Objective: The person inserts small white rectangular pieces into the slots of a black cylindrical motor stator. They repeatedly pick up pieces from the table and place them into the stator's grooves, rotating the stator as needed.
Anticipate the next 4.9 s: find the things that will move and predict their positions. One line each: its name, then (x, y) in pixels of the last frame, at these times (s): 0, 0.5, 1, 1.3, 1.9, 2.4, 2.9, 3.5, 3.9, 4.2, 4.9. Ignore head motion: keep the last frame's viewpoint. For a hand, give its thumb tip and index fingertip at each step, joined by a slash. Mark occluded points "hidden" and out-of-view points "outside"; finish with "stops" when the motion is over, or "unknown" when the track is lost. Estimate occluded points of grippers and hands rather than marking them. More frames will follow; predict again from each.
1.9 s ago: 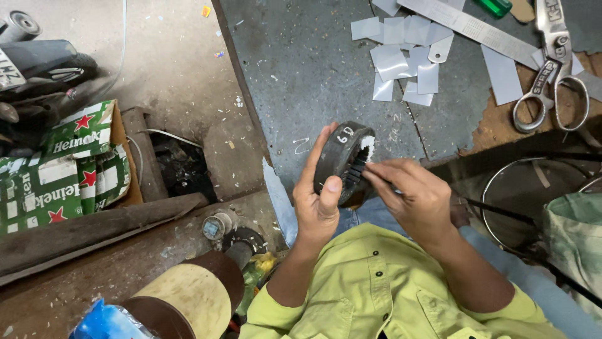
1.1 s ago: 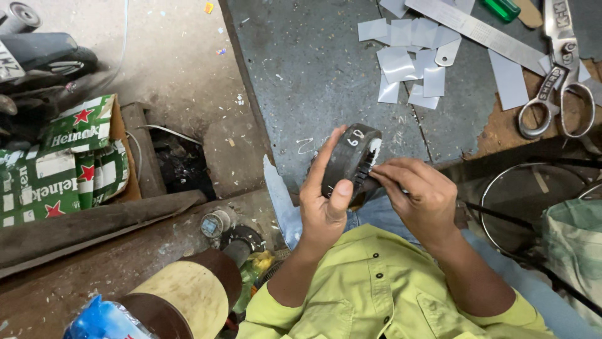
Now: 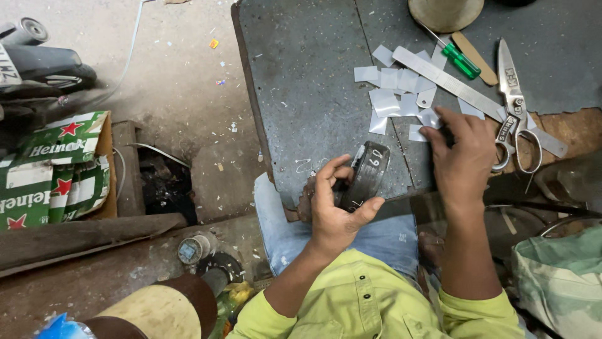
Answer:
black cylindrical motor stator: (365, 175) (365, 174) (368, 163) (370, 163) (366, 177) (365, 178) (338, 185) (345, 187) (347, 187) (349, 184) (385, 154)
small white insulation piece: (429, 118) (432, 117) (406, 193) (414, 201) (396, 198) (405, 185) (366, 191) (371, 195) (366, 190) hidden hidden
small white insulation piece: (419, 133) (419, 133) (419, 133) (419, 133) (419, 133) (419, 133) (419, 133) (419, 133) (419, 133) (419, 133) (451, 200)
left hand: (382, 202)/(344, 157) (378, 195)/(346, 158) (398, 203)/(391, 187) (396, 204)/(392, 197) (380, 202)/(382, 195) (376, 188)/(345, 150) (321, 182)/(323, 150) (337, 190)/(333, 156) (343, 193)/(339, 157) (350, 196)/(335, 156) (406, 203)/(414, 179)
right hand: (424, 130)/(440, 112) (425, 132)/(448, 101) (411, 196)/(416, 186) (414, 202)/(419, 190) (412, 200)/(405, 191) (403, 187)/(416, 175) (379, 201)/(370, 188) (380, 200)/(385, 191) (370, 196)/(373, 188) (406, 172)/(412, 158) (439, 201)/(443, 194)

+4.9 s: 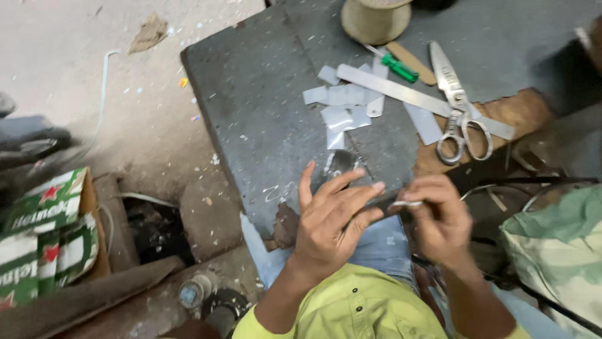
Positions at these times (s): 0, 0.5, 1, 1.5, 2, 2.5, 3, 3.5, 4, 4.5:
black cylindrical motor stator: (342, 168) (341, 173) (339, 167) (342, 170) (340, 170) (340, 171) (341, 171) (313, 177) (320, 180) (320, 180)
small white insulation piece: (406, 202) (376, 205) (402, 125) stops
small white insulation piece: (361, 116) (361, 116) (361, 116) (389, 175) (384, 211) (377, 204) (369, 206) (355, 188) (343, 186) (342, 186)
left hand: (372, 211)/(372, 187) (364, 207)/(365, 201) (353, 197)/(360, 177) (357, 201)/(363, 184) (369, 212)/(367, 190) (361, 207)/(364, 202) (359, 202)/(359, 198) (296, 165)/(293, 138) (313, 179)/(305, 150) (315, 179)/(307, 149)
right hand: (407, 201)/(409, 194) (390, 207)/(388, 198) (373, 142)/(373, 112) (397, 202)/(392, 181) (387, 249)/(398, 216) (387, 208)/(388, 200) (377, 207)/(378, 204) (361, 193)/(364, 183) (350, 191)/(351, 181) (347, 192)/(350, 182)

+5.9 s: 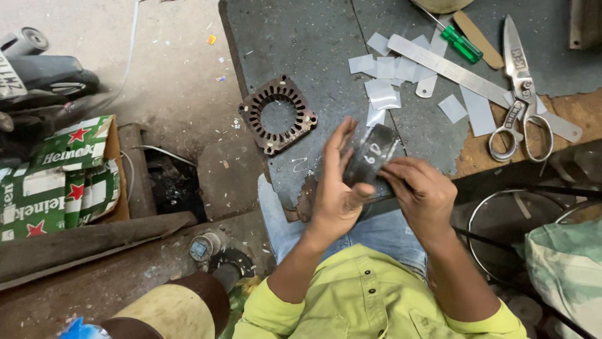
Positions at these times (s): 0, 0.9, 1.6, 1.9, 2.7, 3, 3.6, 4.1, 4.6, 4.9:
black cylindrical motor stator: (370, 157) (380, 163) (401, 151) (398, 153) (404, 158) (402, 158) (379, 164) (378, 163) (398, 160) (388, 160)
left hand: (370, 195)/(345, 122) (399, 199)/(351, 142) (426, 187)/(373, 140) (407, 197)/(359, 152) (411, 205)/(359, 150) (414, 209)/(362, 152) (388, 206)/(342, 154) (390, 202)/(356, 159) (414, 210)/(369, 153) (416, 197)/(368, 145)
right hand: (385, 172)/(390, 164) (394, 189)/(403, 177) (391, 173)/(411, 171) (382, 179)/(401, 176) (387, 186)/(405, 179) (389, 187)/(405, 180) (372, 194)/(393, 194) (374, 195)/(392, 195) (393, 197)/(403, 183) (384, 187)/(399, 181)

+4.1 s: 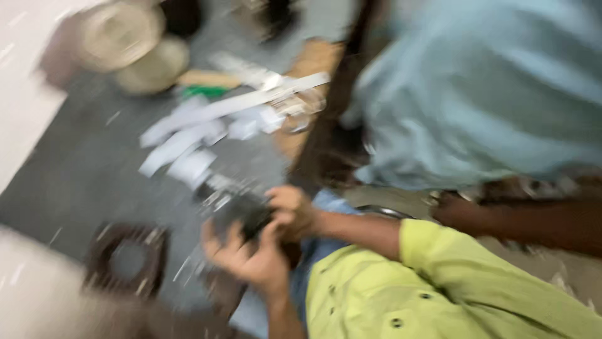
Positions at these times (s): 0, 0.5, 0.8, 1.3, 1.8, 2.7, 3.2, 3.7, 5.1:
black cylindrical motor stator: (237, 207) (240, 195) (235, 201) (216, 241) (217, 247) (209, 246) (217, 237) (214, 241) (219, 257)
small white insulation piece: hidden hidden hidden hidden hidden (230, 164) (264, 232) (246, 251) (249, 238)
left hand: (274, 221)/(216, 222) (283, 214)/(216, 211) (273, 206)/(208, 208) (225, 248)/(176, 236) (228, 256)/(181, 243) (211, 261)/(178, 254) (251, 241)/(247, 240) (240, 254)/(234, 251) (216, 268)/(198, 250)
right hand: (262, 227)/(270, 216) (268, 218)/(261, 204) (259, 217)/(258, 205) (256, 186)/(251, 178) (208, 172)/(189, 168) (234, 167)/(232, 160) (279, 220)/(270, 215) (272, 248)/(246, 244) (255, 235)/(248, 228)

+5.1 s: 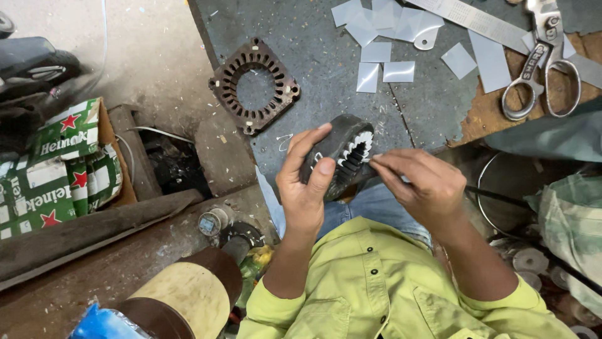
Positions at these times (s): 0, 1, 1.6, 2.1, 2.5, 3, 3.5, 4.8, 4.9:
black cylindrical motor stator: (339, 155) (343, 156) (360, 149) (363, 148) (368, 130) (368, 128) (359, 142) (341, 157) (343, 156)
small white insulation piece: (399, 72) (399, 72) (422, 99) (451, 143) (421, 137) (407, 148) (401, 151) (364, 166) (364, 167)
left hand: (331, 162)/(326, 132) (335, 161)/(331, 132) (371, 158)/(362, 127) (373, 153)/(358, 115) (398, 144)/(393, 133) (388, 145)/(399, 139) (374, 142)/(342, 91) (340, 160)/(329, 121) (343, 161)/(330, 122)
right hand: (375, 164)/(379, 155) (371, 169)/(376, 159) (414, 156)/(425, 109) (462, 142)/(468, 136) (422, 137)/(453, 118) (422, 141)/(421, 134) (402, 155)/(419, 140) (369, 173)/(373, 161) (371, 170)/(373, 158)

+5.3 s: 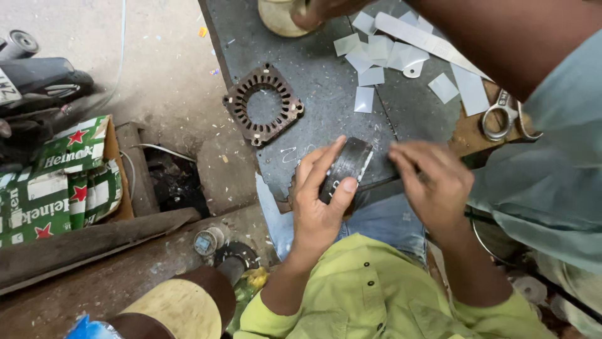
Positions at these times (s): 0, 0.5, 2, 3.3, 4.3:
black cylindrical motor stator: (346, 170) (345, 156) (354, 156) (342, 160) (346, 156)
small white insulation piece: (364, 100) (392, 137) (380, 178) (366, 175) hidden
left hand: (355, 181)/(338, 143) (354, 158)/(327, 131) (369, 174)/(370, 168) (335, 157)/(335, 126) (343, 159)/(340, 125)
right hand: (390, 156)/(392, 142) (392, 183)/(393, 143) (398, 187)/(391, 175) (362, 182)/(370, 165) (389, 148)/(390, 137)

